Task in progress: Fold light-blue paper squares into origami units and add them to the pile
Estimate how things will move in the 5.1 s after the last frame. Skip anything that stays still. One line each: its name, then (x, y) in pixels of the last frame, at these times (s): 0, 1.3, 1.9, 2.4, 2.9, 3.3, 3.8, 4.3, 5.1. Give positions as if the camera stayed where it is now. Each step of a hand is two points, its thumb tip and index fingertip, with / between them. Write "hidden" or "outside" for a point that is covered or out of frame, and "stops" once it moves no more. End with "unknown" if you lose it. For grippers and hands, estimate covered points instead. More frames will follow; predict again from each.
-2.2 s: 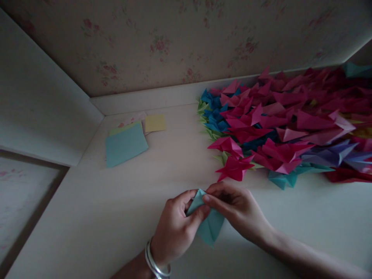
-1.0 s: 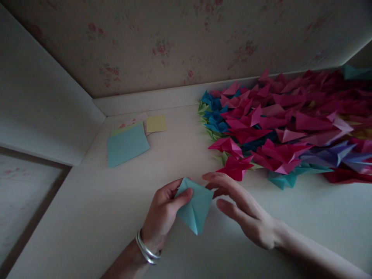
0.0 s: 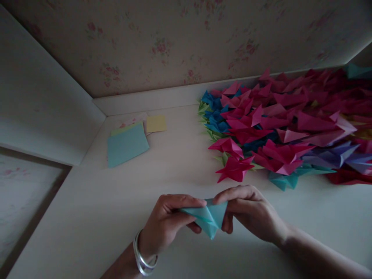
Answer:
light-blue folded origami unit: (209, 216) (205, 217) (205, 203) (210, 199) (206, 205) (207, 214) (206, 211) (210, 208) (213, 184)
left hand: (202, 212)/(206, 206) (201, 210)/(206, 204) (195, 206)/(213, 202) (202, 201)/(207, 192) (201, 199)/(202, 214) (201, 206)/(205, 215) (201, 202)/(201, 216) (205, 203)/(208, 216) (198, 196)/(206, 210)
right hand: (220, 203)/(211, 204) (217, 202)/(212, 204) (208, 209)/(208, 193) (209, 208)/(208, 178) (208, 216)/(201, 178) (205, 201)/(204, 206) (217, 181)/(216, 199) (214, 185)/(218, 202) (214, 181)/(217, 195)

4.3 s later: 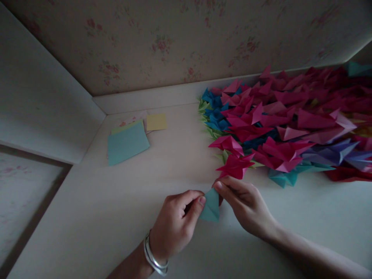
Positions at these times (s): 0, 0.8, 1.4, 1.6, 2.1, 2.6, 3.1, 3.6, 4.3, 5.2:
light-blue folded origami unit: (210, 205) (214, 182) (209, 198) (209, 205) (209, 213) (210, 216) (209, 222) (201, 196) (206, 200) (211, 204)
left hand: (206, 200)/(209, 214) (199, 194)/(207, 207) (199, 191)/(206, 201) (204, 196)/(212, 201) (206, 201)/(212, 213) (204, 200)/(210, 208) (209, 222)/(208, 188) (197, 198)/(205, 182) (199, 202)/(203, 188) (205, 209)/(213, 200)
right hand: (215, 182)/(219, 199) (214, 179)/(218, 192) (211, 193)/(213, 200) (209, 203)/(211, 209) (209, 210)/(208, 206) (209, 213)/(206, 202) (206, 217)/(201, 198) (204, 210)/(206, 193) (215, 200)/(202, 192) (222, 213)/(216, 203)

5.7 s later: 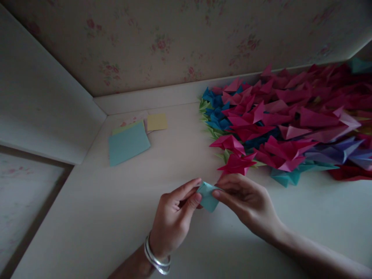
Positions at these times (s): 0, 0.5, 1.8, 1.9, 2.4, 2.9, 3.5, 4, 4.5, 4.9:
light-blue folded origami unit: (208, 196) (206, 201) (207, 207) (209, 209) (208, 208) (213, 211) (214, 204) (210, 195) (210, 198) (208, 199)
left hand: (202, 196)/(205, 181) (202, 195)/(205, 184) (199, 202)/(203, 198) (201, 201)/(205, 201) (211, 203)/(215, 209) (206, 206)/(211, 201) (206, 207)/(210, 202) (199, 191)/(203, 186) (204, 194)/(210, 198) (201, 197)/(206, 203)
right hand: (213, 193)/(216, 191) (209, 194)/(213, 197) (218, 202)/(208, 198) (218, 201)/(209, 198) (215, 202)/(207, 198) (222, 198)/(215, 198) (226, 194)/(220, 199) (216, 195)/(214, 185) (214, 198)/(210, 189) (212, 198)/(206, 189)

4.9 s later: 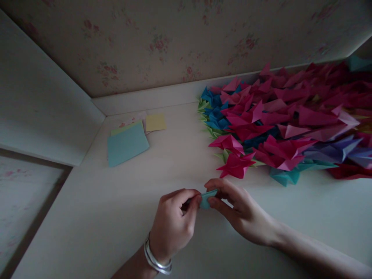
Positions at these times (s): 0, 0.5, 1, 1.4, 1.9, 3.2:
light-blue folded origami unit: (207, 199) (210, 208) (209, 216) (209, 217) (202, 197) (206, 190)
left hand: (200, 198)/(205, 204) (206, 201)/(208, 214) (207, 201)/(208, 220) (209, 200)/(209, 219) (195, 188)/(204, 193) (194, 193)/(199, 191)
right hand: (211, 198)/(205, 190) (208, 196)/(209, 210) (209, 200)/(201, 193) (210, 199)/(202, 198) (211, 192)/(207, 209) (217, 182)/(217, 193)

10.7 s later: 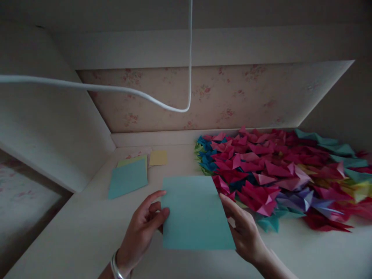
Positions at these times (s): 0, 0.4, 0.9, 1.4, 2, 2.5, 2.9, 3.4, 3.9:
light-blue paper square: (195, 212) (200, 222) (193, 205) (198, 202) (195, 233) (196, 235) (196, 238) (195, 234) (194, 230)
left hand: (166, 207)/(164, 192) (167, 219)/(173, 212) (166, 216)/(171, 220) (176, 223)/(179, 227) (183, 229)/(189, 215) (182, 229)/(189, 215) (181, 234)/(191, 217) (180, 232)/(187, 216) (178, 233)/(185, 216)
right hand: (223, 216)/(221, 195) (224, 220)/(211, 209) (218, 219)/(213, 224) (219, 213)/(215, 209) (208, 218)/(208, 218) (210, 217)/(205, 208) (211, 213)/(205, 214) (213, 210)/(209, 218) (204, 216)/(199, 235)

